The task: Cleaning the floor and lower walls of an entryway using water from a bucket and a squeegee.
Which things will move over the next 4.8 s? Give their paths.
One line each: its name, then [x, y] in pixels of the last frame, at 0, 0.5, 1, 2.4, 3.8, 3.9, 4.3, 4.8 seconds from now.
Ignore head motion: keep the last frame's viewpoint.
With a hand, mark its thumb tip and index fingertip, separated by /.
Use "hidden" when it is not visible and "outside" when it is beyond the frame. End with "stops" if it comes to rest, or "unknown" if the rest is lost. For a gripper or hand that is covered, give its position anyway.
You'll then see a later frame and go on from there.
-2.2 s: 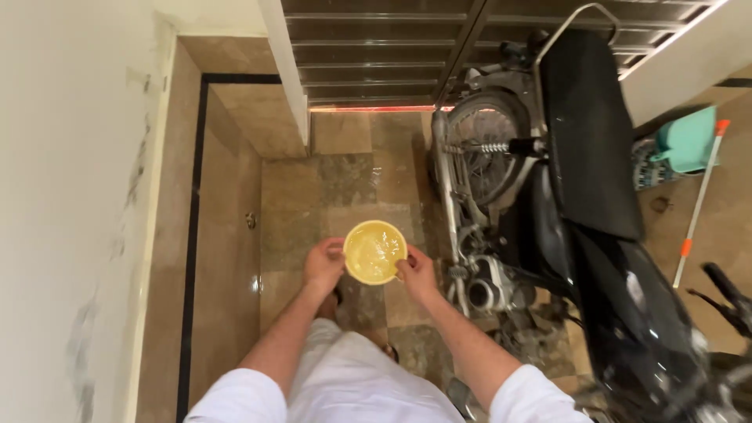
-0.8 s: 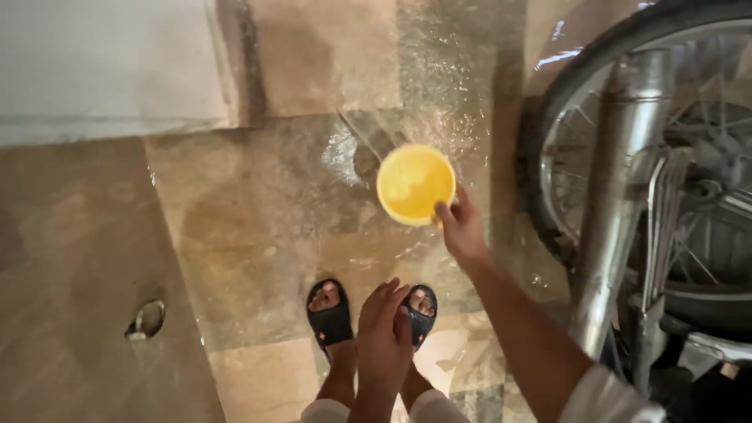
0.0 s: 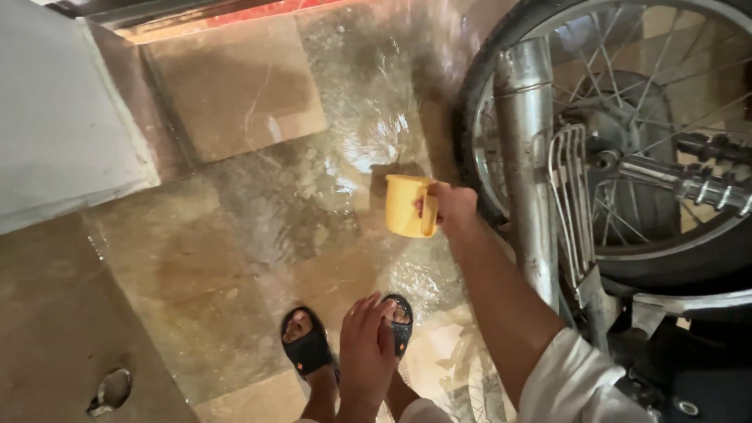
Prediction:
yellow plastic mug: [411, 206] [403, 292] [419, 301] outside outside outside outside outside
left hand: [384, 323]/[388, 302] [384, 332]/[384, 311] [374, 403]/[376, 376] outside outside outside outside outside
right hand: [425, 188]/[425, 190] [420, 264]/[427, 262] [428, 283]/[445, 265] outside outside outside outside outside

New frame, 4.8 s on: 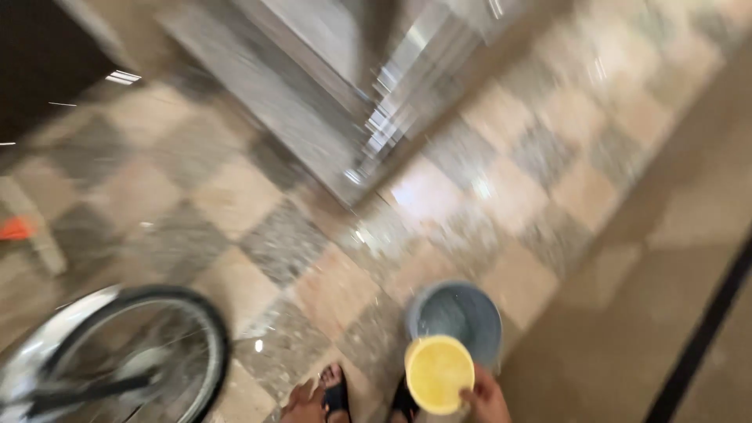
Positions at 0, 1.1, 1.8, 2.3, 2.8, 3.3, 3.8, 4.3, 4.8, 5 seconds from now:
yellow plastic mug: [439, 374] outside outside outside outside outside outside outside outside outside
left hand: [327, 403]/[324, 375] outside outside outside outside outside outside outside unknown
right hand: [461, 390]/[463, 363] outside outside outside outside outside outside outside outside outside

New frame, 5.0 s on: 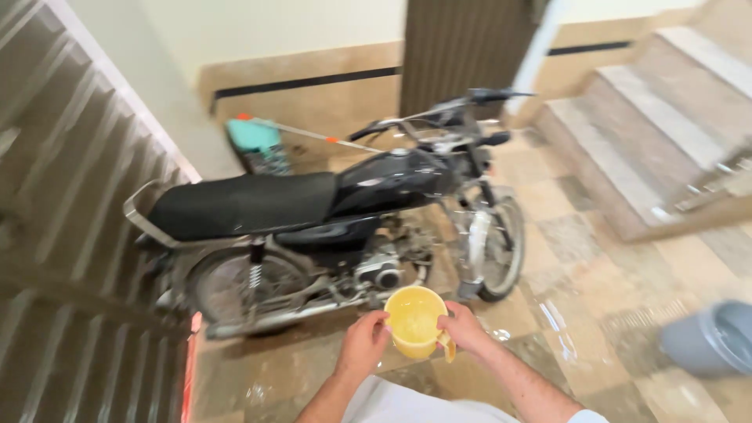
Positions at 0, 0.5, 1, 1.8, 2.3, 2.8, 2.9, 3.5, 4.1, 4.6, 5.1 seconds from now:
yellow plastic mug: [415, 320] [599, 320] [722, 306] outside outside outside outside outside [737, 132] [663, 70] [636, 32]
left hand: [387, 327]/[386, 314] [578, 319]/[579, 309] [702, 294]/[706, 287] outside outside outside outside outside [728, 125]/[724, 122] [656, 72]/[650, 69] [629, 35]/[625, 32]
right hand: [439, 322]/[431, 308] [622, 336]/[618, 317] [743, 330]/[735, 318] outside outside outside outside outside [751, 144]/[744, 140] [678, 73]/[667, 71] [650, 32]/[639, 31]

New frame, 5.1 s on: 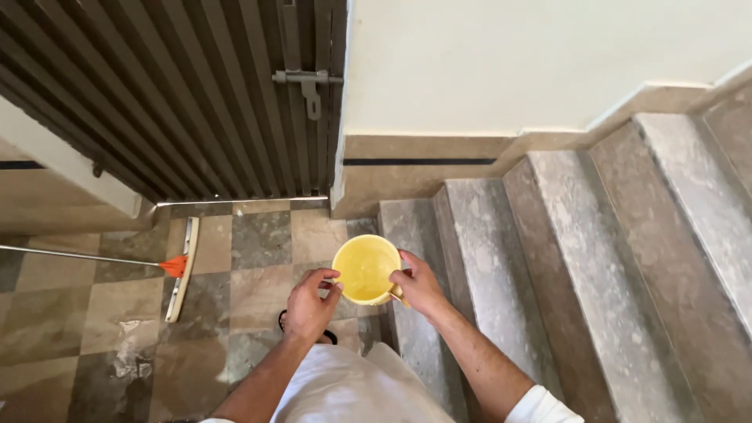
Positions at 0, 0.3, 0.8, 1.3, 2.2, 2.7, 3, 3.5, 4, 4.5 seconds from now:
yellow plastic mug: [367, 269] [324, 219] [169, 165] [19, 150] outside outside outside outside outside outside
left hand: [339, 284]/[337, 273] [299, 233]/[292, 219] [130, 178]/[119, 169] outside outside outside outside outside outside outside
right hand: [392, 274]/[390, 251] [352, 229]/[351, 210] [199, 162]/[198, 148] [44, 136]/[33, 134] outside outside outside outside outside outside

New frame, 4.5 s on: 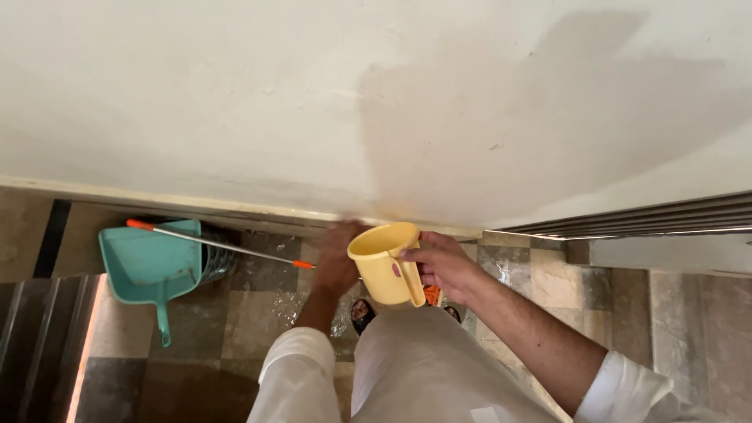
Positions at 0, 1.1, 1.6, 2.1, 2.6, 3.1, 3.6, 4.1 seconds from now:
yellow plastic mug: [387, 263] [499, 284] [546, 299] outside outside outside outside outside
left hand: [357, 252]/[358, 223] [441, 277]/[445, 258] [462, 328]/[459, 311] outside outside outside outside outside
right hand: [404, 254]/[403, 241] [525, 257]/[510, 259] [564, 285]/[540, 255] [535, 381]/[496, 376] outside outside outside outside

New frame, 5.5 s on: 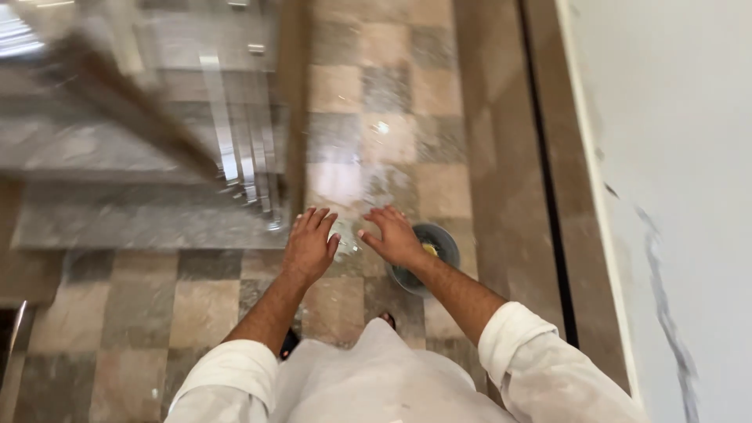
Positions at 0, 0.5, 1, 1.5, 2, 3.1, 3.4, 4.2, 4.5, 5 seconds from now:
left hand: [337, 235]/[334, 213] [89, 343]/[62, 329] outside outside outside outside outside outside outside outside
right hand: [361, 232]/[367, 214] [127, 323]/[122, 296] outside outside outside outside outside outside outside outside

